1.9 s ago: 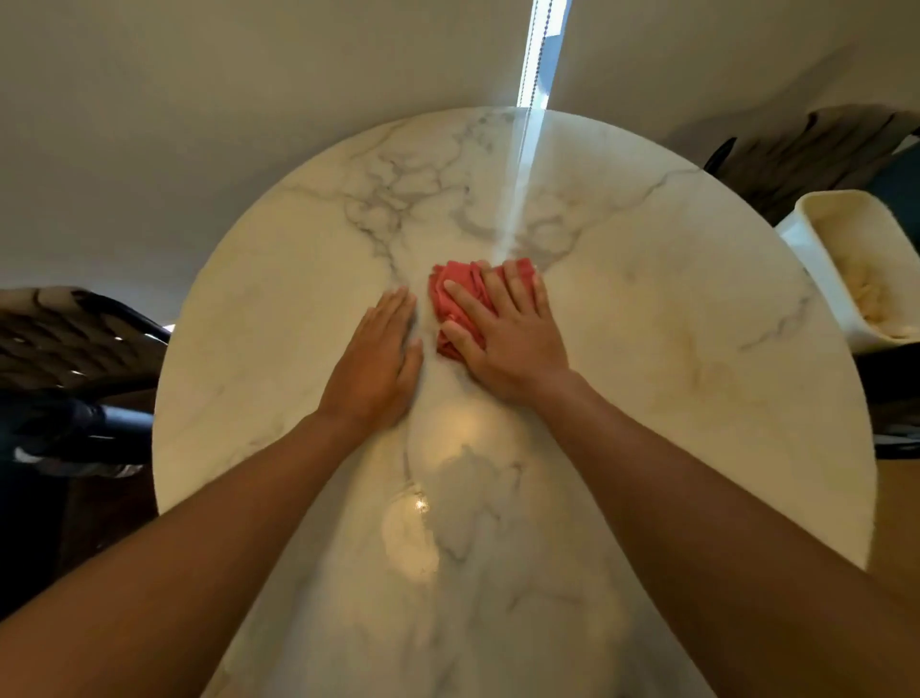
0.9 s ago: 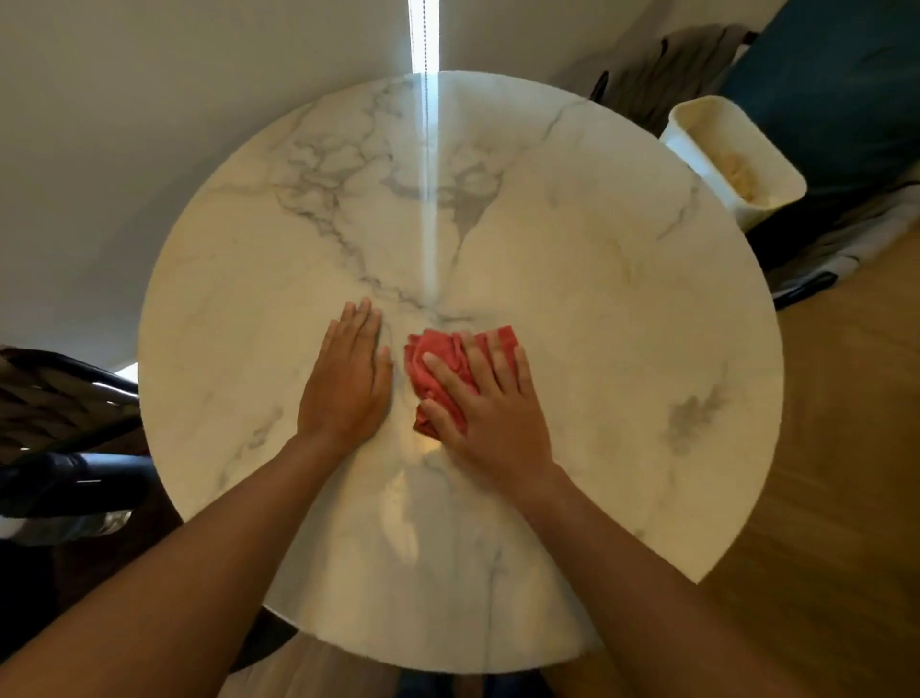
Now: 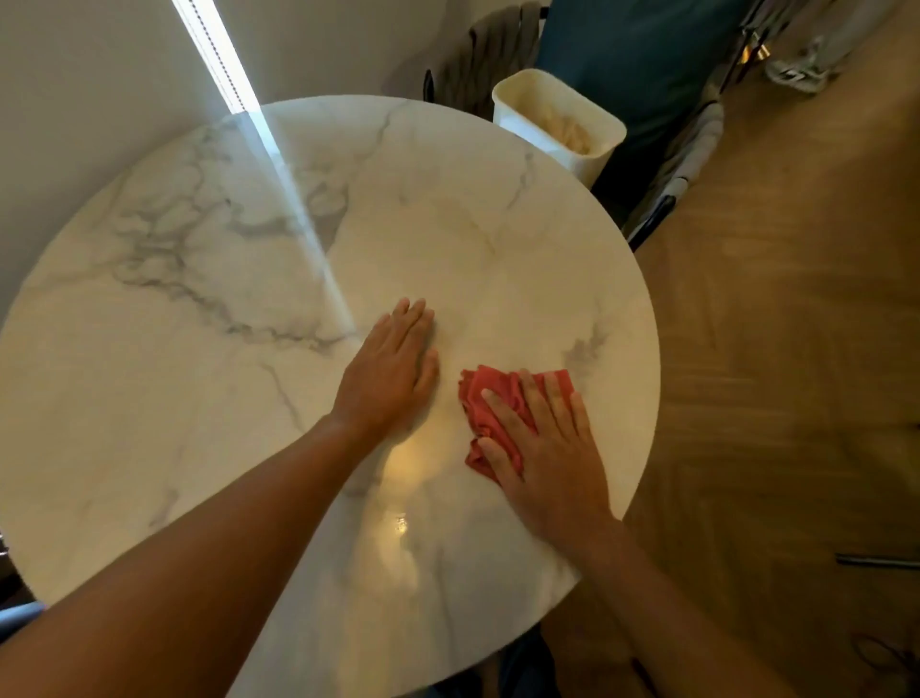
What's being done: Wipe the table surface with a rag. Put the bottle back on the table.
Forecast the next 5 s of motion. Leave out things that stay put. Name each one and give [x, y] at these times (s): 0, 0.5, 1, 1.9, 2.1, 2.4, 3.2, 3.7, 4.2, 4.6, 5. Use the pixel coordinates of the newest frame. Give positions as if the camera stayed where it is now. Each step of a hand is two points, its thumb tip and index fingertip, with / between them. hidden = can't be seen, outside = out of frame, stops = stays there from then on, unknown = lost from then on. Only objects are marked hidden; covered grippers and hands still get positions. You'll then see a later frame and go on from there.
red cloth rag: [512, 414] [575, 283] [489, 207] [340, 400] [286, 476] [306, 505] [214, 609] [232, 615] outside outside outside
left hand: [432, 348]/[425, 309] [430, 311]/[404, 273] [426, 310]/[403, 276] [262, 429]/[252, 396] [175, 485]/[169, 451] [143, 523]/[141, 487] [124, 587]/[41, 601] [140, 643]/[157, 640] outside outside outside
right hand: [490, 440]/[498, 388] [546, 284]/[568, 253] [464, 217]/[471, 186] [314, 449]/[298, 397] [256, 538]/[236, 481] [293, 558]/[250, 512] [173, 649]/[202, 543] outside/[163, 647] outside outside outside/[132, 693]

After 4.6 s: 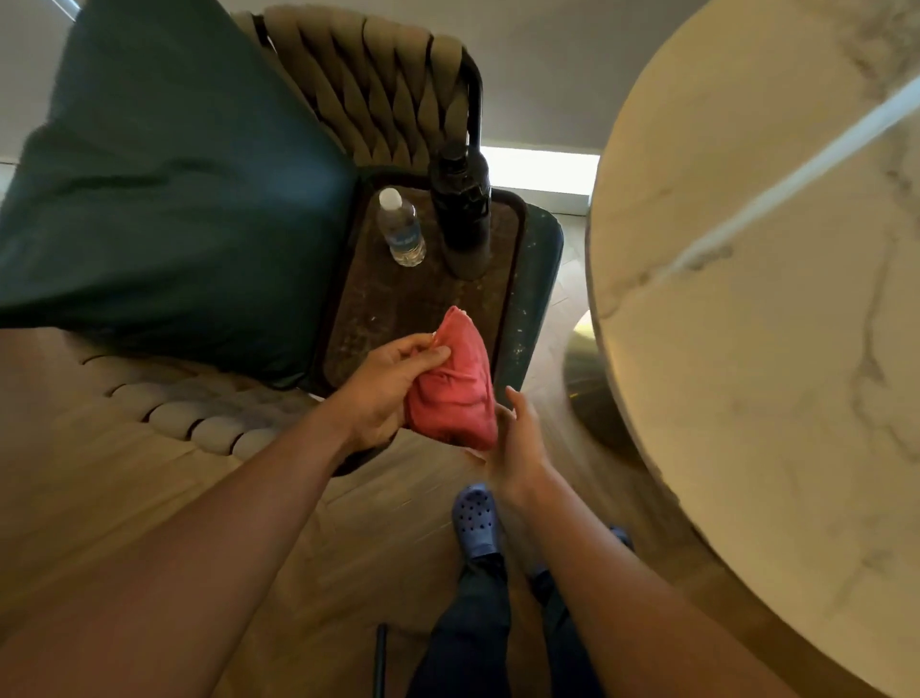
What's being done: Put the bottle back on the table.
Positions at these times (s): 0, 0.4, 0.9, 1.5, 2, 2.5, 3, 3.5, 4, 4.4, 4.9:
red cloth rag: [453, 386] [435, 364] [427, 363] stops
small clear plastic water bottle: [401, 230] [401, 230] [401, 230] [400, 230] [406, 233] [401, 231] [367, 198] [347, 92] outside outside outside
left hand: [447, 353]/[455, 345] [399, 328]/[400, 318] [395, 299]/[378, 284] [408, 230]/[371, 193] [412, 235]/[384, 197] [407, 229]/[385, 196] [378, 196]/[346, 155] [363, 66]/outside outside outside outside
right hand: [498, 391]/[470, 398] [467, 364]/[478, 330] [466, 345]/[470, 313] [399, 290]/[411, 246] [392, 245]/[405, 227] [396, 241]/[398, 229] [369, 216]/[366, 204] [328, 132]/[345, 96] [607, 2]/outside outside outside

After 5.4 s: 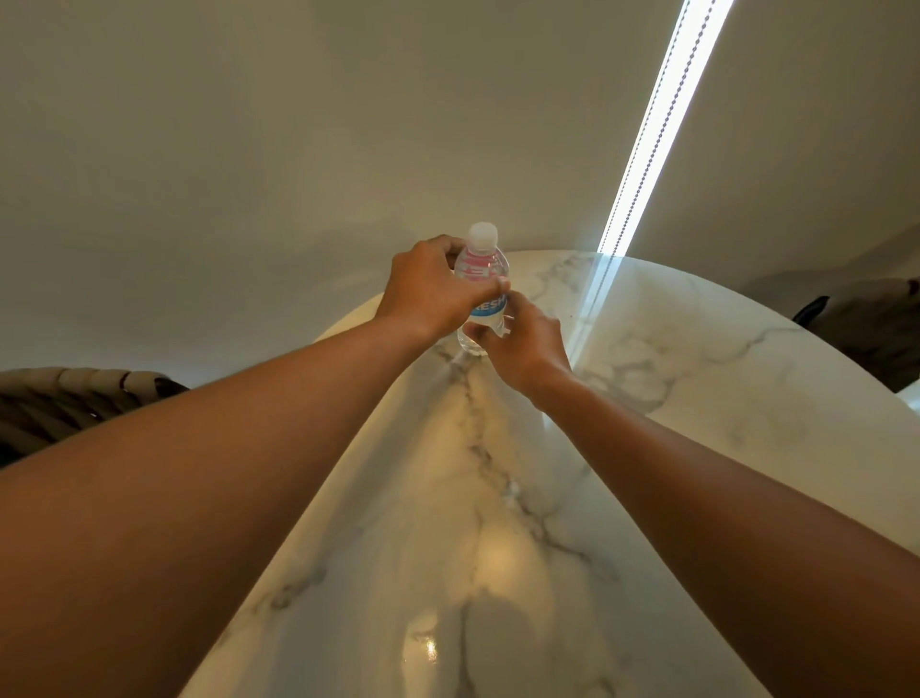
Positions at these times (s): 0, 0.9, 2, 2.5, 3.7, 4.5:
small clear plastic water bottle: [482, 288] [489, 316] stops
tall black flask: [118, 533] [118, 533] [118, 533] [154, 532] [89, 514] outside
left hand: [508, 280]/[476, 249] [338, 366]/[314, 336] [19, 585]/[19, 538] [126, 595]/[121, 521] [65, 577]/[57, 506] outside
right hand: [470, 323]/[488, 299] [345, 425]/[415, 367] [91, 618]/[186, 541] [134, 605]/[213, 540] [80, 584]/[136, 526] outside/[0, 413]

